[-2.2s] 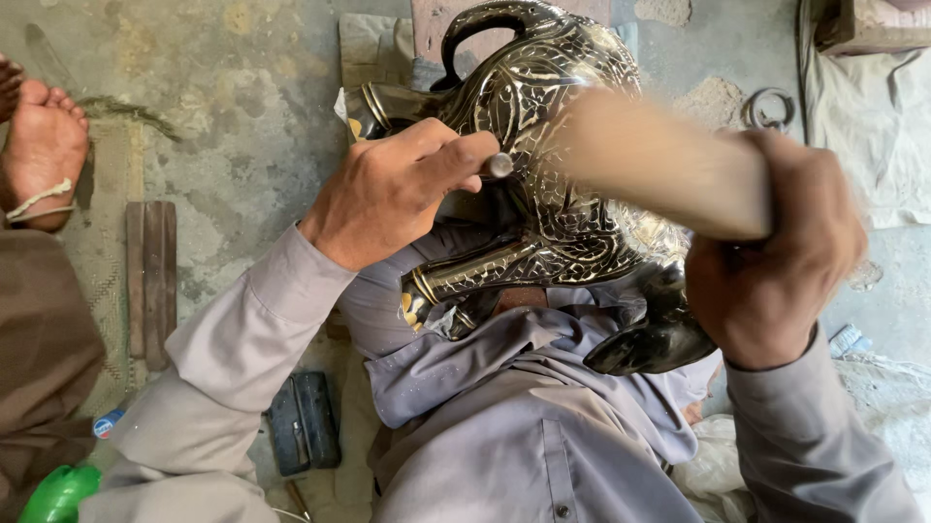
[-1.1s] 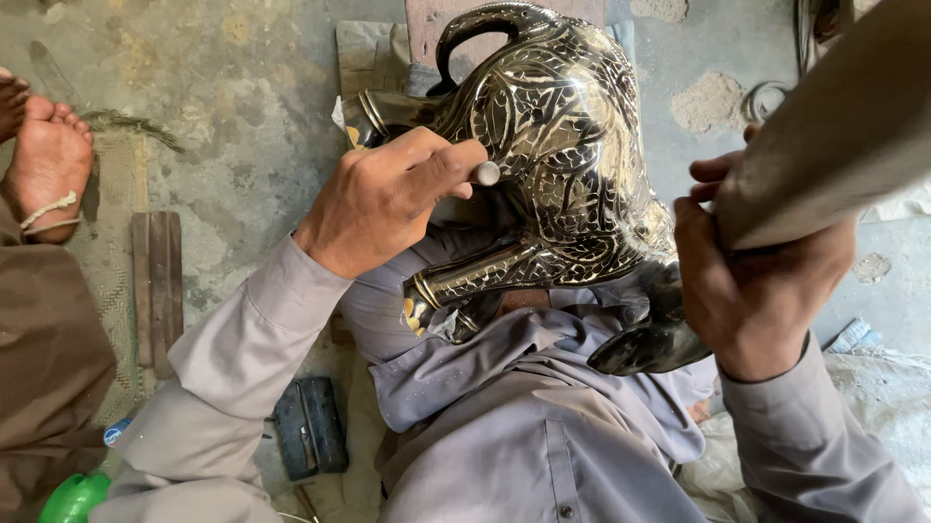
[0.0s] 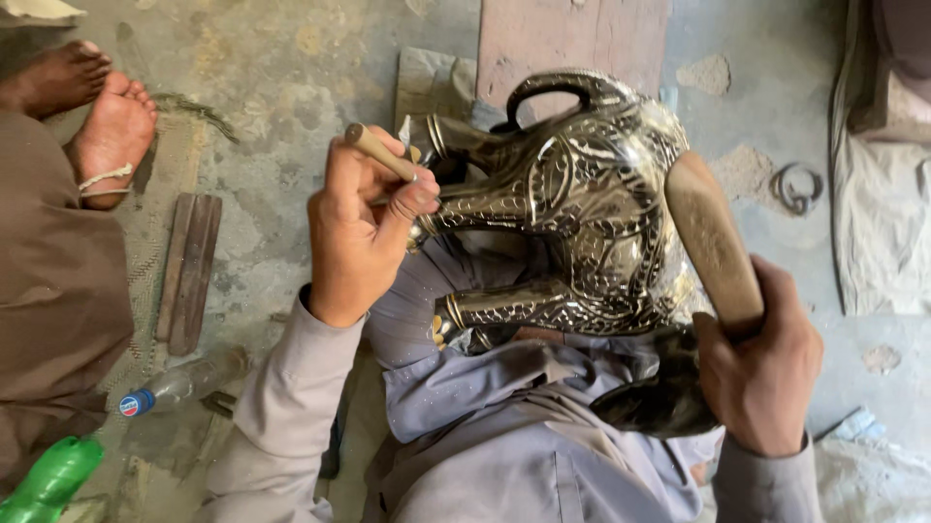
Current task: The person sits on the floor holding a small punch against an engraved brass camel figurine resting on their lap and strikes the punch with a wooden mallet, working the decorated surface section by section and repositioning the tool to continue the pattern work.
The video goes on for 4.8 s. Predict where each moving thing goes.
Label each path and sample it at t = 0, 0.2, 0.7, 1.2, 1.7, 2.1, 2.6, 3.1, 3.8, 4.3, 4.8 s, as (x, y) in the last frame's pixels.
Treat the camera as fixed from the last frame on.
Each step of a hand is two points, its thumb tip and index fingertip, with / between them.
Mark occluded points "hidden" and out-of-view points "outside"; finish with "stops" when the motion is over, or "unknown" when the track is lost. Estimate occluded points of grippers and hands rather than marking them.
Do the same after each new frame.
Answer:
flat wooden mallet stick: (720, 261) (737, 262) (772, 191) outside outside outside outside outside (680, 29) outside outside
small metal punch: (384, 154) (405, 144) (498, 79) (514, 83) (492, 89) (497, 90) (499, 93) (478, 86) (501, 106) (508, 109) (514, 112)
left hand: (428, 177)/(397, 150) (447, 172)/(417, 139) (523, 134)/(513, 92) (528, 140)/(514, 111) (520, 135)/(498, 111) (521, 138)/(502, 114) (522, 140)/(499, 124) (507, 123)/(489, 103) (528, 147)/(495, 126) (523, 155)/(494, 125) (522, 159)/(502, 126)
right hand: (704, 316)/(745, 264) (704, 313)/(752, 265) (737, 255)/(808, 210) outside outside outside (695, 6)/outside (722, 8)/outside (758, 28)/outside (746, 97)/outside (743, 80)/outside

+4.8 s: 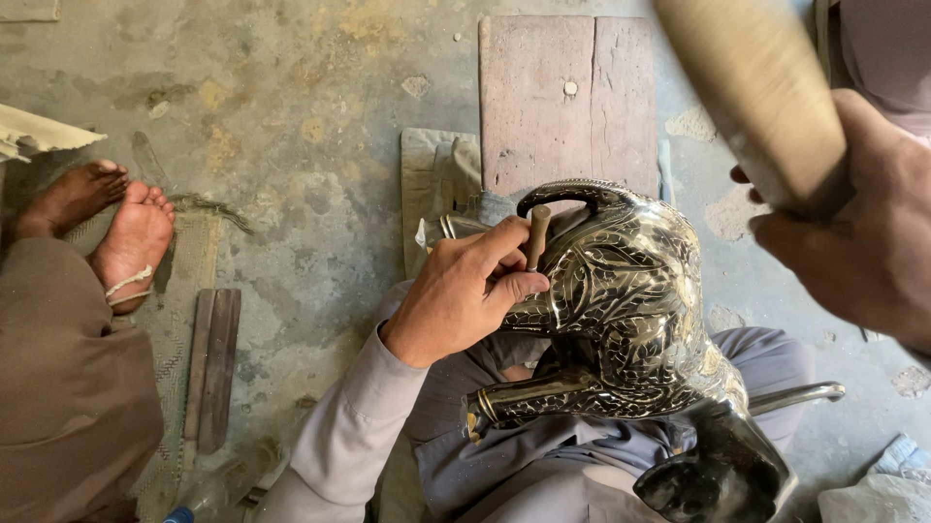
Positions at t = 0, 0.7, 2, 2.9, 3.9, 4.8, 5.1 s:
flat wooden mallet stick: (767, 109) (779, 113) (769, 148) (706, 256) (719, 282) (571, 212) (568, 214)
small metal punch: (537, 240) (535, 245) (530, 253) (526, 273) (529, 281) (461, 288) (462, 293)
left hand: (549, 283)/(527, 254) (544, 286)/(530, 250) (541, 295)/(522, 261) (536, 299)/(518, 270) (530, 304)/(528, 269) (486, 298)/(464, 298) (487, 299)/(463, 300)
right hand: (754, 208)/(767, 123) (748, 233)/(778, 145) (750, 246)/(779, 179) (780, 276)/(762, 229) (796, 324)/(781, 256) (618, 184)/(581, 140) (653, 192)/(585, 147)

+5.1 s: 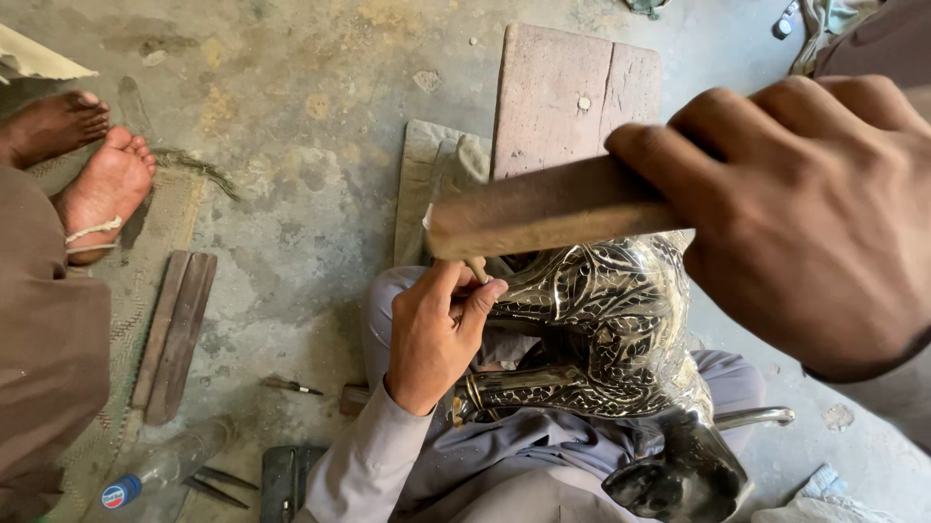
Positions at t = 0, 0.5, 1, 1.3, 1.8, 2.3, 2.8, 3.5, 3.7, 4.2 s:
flat wooden mallet stick: (611, 196) (614, 205) (588, 197) (606, 224) (615, 235) (633, 253) (630, 258) (558, 181) (558, 192) (590, 226)
small metal punch: (479, 270) (479, 270) (476, 264) (478, 268) (482, 277) (484, 278) (488, 276) (461, 263) (462, 263) (468, 273)
right hand: (693, 183)/(639, 134) (694, 186)/(629, 140) (684, 231)/(616, 153) (690, 215)/(627, 172) (710, 247)/(659, 179) (712, 267)/(675, 191) (714, 269)/(690, 205) (668, 214)/(618, 134) (652, 203)/(618, 141) (667, 215)/(614, 173)

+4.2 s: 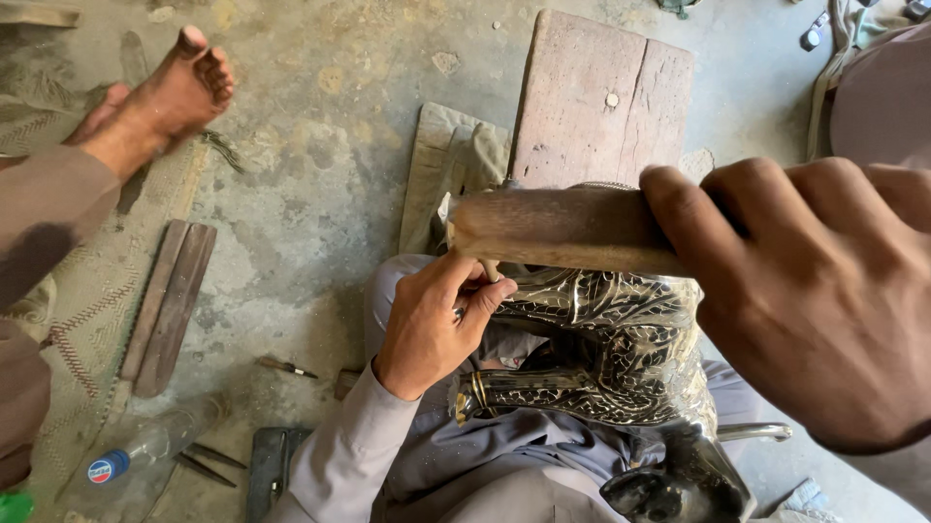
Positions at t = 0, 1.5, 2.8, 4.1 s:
flat wooden mallet stick: (633, 232) (645, 261) (644, 200) (702, 295)
small metal punch: (492, 270) (499, 269) (489, 242) (490, 269)
left hand: (511, 281)/(488, 278) (514, 291)/(490, 270) (512, 278)/(490, 250) (494, 281)/(481, 269)
right hand: (718, 228)/(668, 179) (743, 294)/(688, 211) (722, 215)/(695, 132) (754, 298)/(751, 257)

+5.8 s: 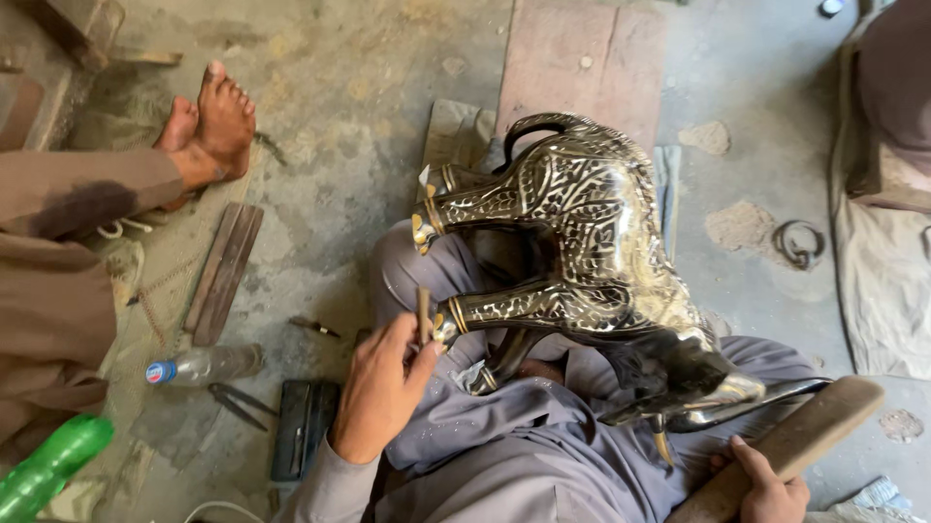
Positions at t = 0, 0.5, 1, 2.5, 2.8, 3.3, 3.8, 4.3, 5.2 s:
flat wooden mallet stick: (786, 447) (905, 439) (552, 121) (397, 139) (380, 168) (387, 167) (433, 164) (349, 144) (333, 163)
small metal punch: (423, 317) (388, 217) (406, 213) hidden (410, 206) hidden hidden hidden hidden
left hand: (438, 344)/(420, 337) (417, 229)/(394, 206) (438, 207)/(420, 209) (457, 224)/(444, 223) (446, 230)/(424, 210) (446, 232)/(436, 209) (467, 235)/(457, 224) (436, 214)/(424, 212) (444, 235)/(436, 217)
right hand: (734, 432)/(732, 437) (845, 421)/(861, 408) (626, 180)/(616, 81) (382, 130)/(388, 109) (386, 134)/(391, 108) (398, 138)/(392, 115) (453, 134)/(458, 101) (407, 107)/(345, 65) (406, 107)/(346, 70)

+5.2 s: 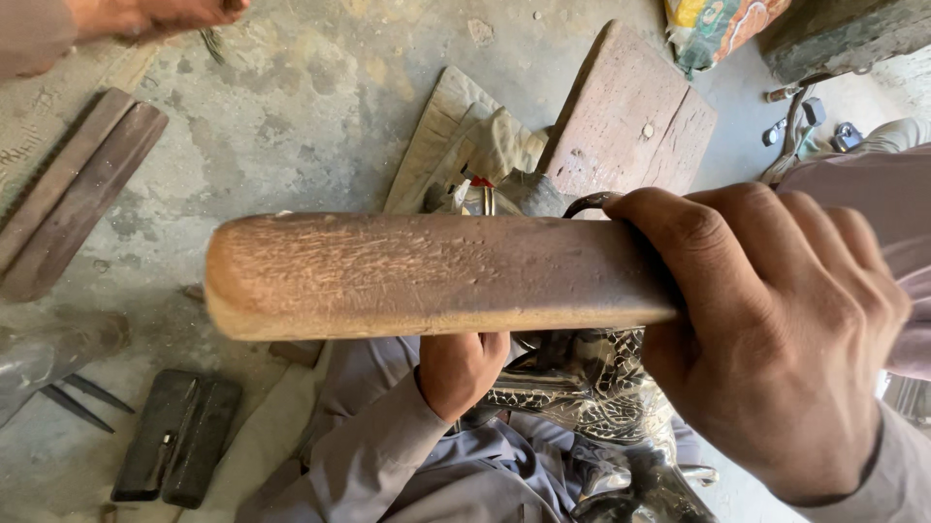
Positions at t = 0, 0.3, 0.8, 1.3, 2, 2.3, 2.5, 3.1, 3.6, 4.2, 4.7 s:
flat wooden mallet stick: (509, 273) (572, 284) (580, 266) (573, 294) (625, 220) (618, 135) (619, 223) (629, 221) (621, 215) (598, 165) (624, 165)
small metal punch: hidden hidden hidden hidden (515, 260) (515, 249) (514, 251) (511, 257) (510, 247) (502, 230) (498, 218)
left hand: (497, 305)/(498, 284) (501, 295)/(503, 276) (506, 293)/(493, 283) (497, 306)/(500, 279) (534, 267)/(512, 252) (539, 265)/(522, 251) (535, 267)/(523, 251) (532, 261)/(511, 254) (532, 259)/(511, 256) (528, 248)/(505, 242) (523, 233)/(499, 208)
right hand: (664, 260)/(626, 185) (626, 253)/(623, 216) (640, 250)/(639, 219) (646, 269)/(659, 235) (745, 264)/(760, 160) (723, 237)/(756, 112) (738, 229)/(707, 147) (734, 238)/(720, 182) (737, 250)/(722, 189) (732, 200)/(718, 121) (728, 182)/(697, 111)

